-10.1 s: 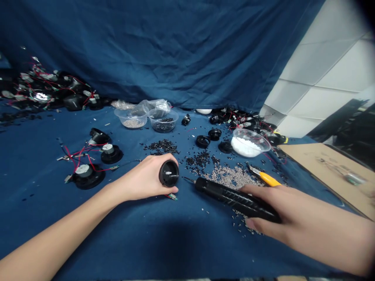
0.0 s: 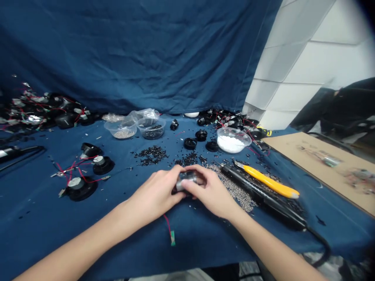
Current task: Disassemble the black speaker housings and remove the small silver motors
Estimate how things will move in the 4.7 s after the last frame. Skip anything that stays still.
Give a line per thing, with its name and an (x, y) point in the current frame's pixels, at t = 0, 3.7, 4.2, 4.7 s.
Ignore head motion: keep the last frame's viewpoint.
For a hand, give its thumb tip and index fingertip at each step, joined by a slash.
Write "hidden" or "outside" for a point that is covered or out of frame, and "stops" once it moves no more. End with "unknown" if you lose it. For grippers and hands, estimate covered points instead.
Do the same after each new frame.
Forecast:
black speaker housing with wired motor: (185, 182) (109, 185) stops
small silver motor with red wires: hidden (335, 152) (237, 131) (216, 147)
right hand: (180, 183)/(180, 173) (319, 152)/(328, 151) (231, 134)/(236, 129) (204, 143)/(208, 143)

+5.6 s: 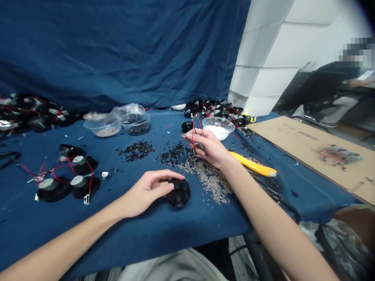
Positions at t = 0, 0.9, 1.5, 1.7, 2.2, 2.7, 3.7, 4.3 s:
small silver motor with red wires: (200, 145) (196, 159) (193, 163) (194, 162) (208, 140) (249, 124) (229, 124) (177, 147)
left hand: (178, 188)/(186, 183) (172, 183)/(180, 181) (169, 183)/(180, 182) (169, 183)/(180, 182) (169, 183)/(179, 182) (196, 144)/(201, 144) (220, 116)/(216, 118) (168, 173)/(167, 168)
right hand: (186, 138)/(188, 142) (181, 151)/(177, 153) (184, 161)/(174, 154) (185, 159)/(175, 151) (201, 133)/(200, 125) (252, 107)/(247, 103) (228, 120)/(235, 106) (165, 156)/(173, 141)

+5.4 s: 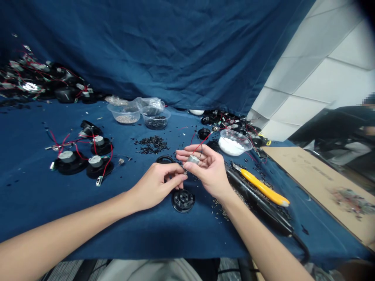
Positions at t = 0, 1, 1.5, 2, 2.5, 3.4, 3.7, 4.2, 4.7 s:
small silver motor with red wires: (194, 160) (193, 162) (194, 160) (191, 160) (191, 162) (195, 178) (196, 176) (207, 172) (193, 180)
tiny white gear: (185, 173) (182, 165) (182, 165) (180, 164) hidden hidden hidden (188, 189) (183, 188)
left hand: (187, 177)/(184, 187) (183, 167)/(174, 179) (183, 167)/(178, 178) (182, 166)/(179, 178) (185, 167)/(180, 179) (192, 188)/(187, 195) (189, 181)/(190, 183) (193, 194)/(193, 196) (186, 191)/(185, 193)
right hand: (183, 165)/(187, 151) (185, 163)/(183, 163) (185, 165)/(184, 161) (184, 162)/(182, 161) (184, 164)/(182, 162) (184, 185)/(187, 184) (188, 180)/(188, 178) (196, 172)/(198, 176) (185, 184)/(185, 183)

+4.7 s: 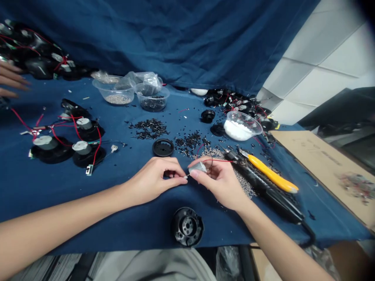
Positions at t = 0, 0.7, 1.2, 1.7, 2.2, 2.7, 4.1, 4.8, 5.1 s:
small silver motor with red wires: (198, 169) (196, 167) (195, 171) (189, 176) (190, 171) (190, 171) (181, 172) stops
left hand: (189, 180)/(188, 182) (187, 178)/(186, 181) (186, 179)/(185, 183) (180, 181)/(180, 183) (178, 178)/(177, 183) (183, 179)/(180, 184) (189, 148)/(193, 155) (186, 154)/(194, 154) (186, 157)/(195, 153)
right hand: (189, 173)/(188, 171) (189, 168)/(189, 170) (185, 177)/(188, 175) (180, 181)/(185, 179) (179, 176)/(185, 178) (180, 177)/(188, 180) (185, 156)/(184, 178) (184, 149)/(176, 163) (185, 151)/(178, 164)

